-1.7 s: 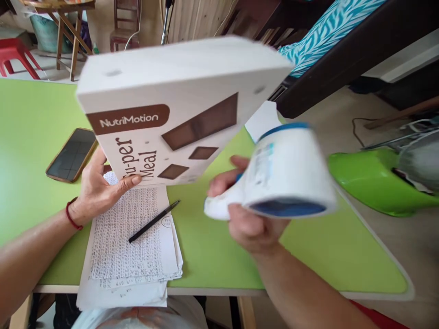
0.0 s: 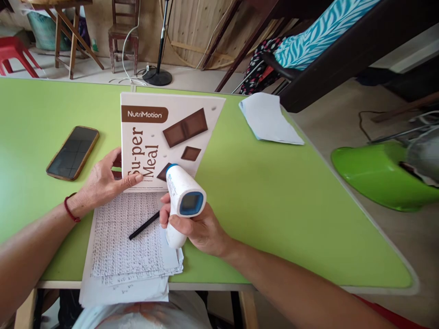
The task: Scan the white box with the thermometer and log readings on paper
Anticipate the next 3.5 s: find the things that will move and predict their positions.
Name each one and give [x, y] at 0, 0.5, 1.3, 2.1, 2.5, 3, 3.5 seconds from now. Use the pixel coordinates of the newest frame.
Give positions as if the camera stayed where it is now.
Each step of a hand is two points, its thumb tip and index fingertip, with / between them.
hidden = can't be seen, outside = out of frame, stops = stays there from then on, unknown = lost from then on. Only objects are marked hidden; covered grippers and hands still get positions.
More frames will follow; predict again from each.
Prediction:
white NutriMotion box: [167, 140] [161, 119] [155, 127] stops
white and blue infrared thermometer: [182, 199] [201, 190] [200, 171] [195, 171] stops
black pen: [152, 219] [152, 219] [152, 219] [152, 219] [255, 192] [207, 187] [203, 190]
left hand: [145, 178]/[137, 160] [139, 169]/[128, 148] [134, 163]/[126, 143] [146, 188]/[146, 182] [152, 200]/[152, 190] [153, 215]/[152, 196] [155, 213]/[151, 198]
right hand: [167, 220]/[167, 216] [178, 214]/[185, 192] [205, 180]/[196, 165] [178, 204]/[171, 204] [193, 190]/[195, 190] [175, 185]/[178, 186] [171, 185]/[175, 188]

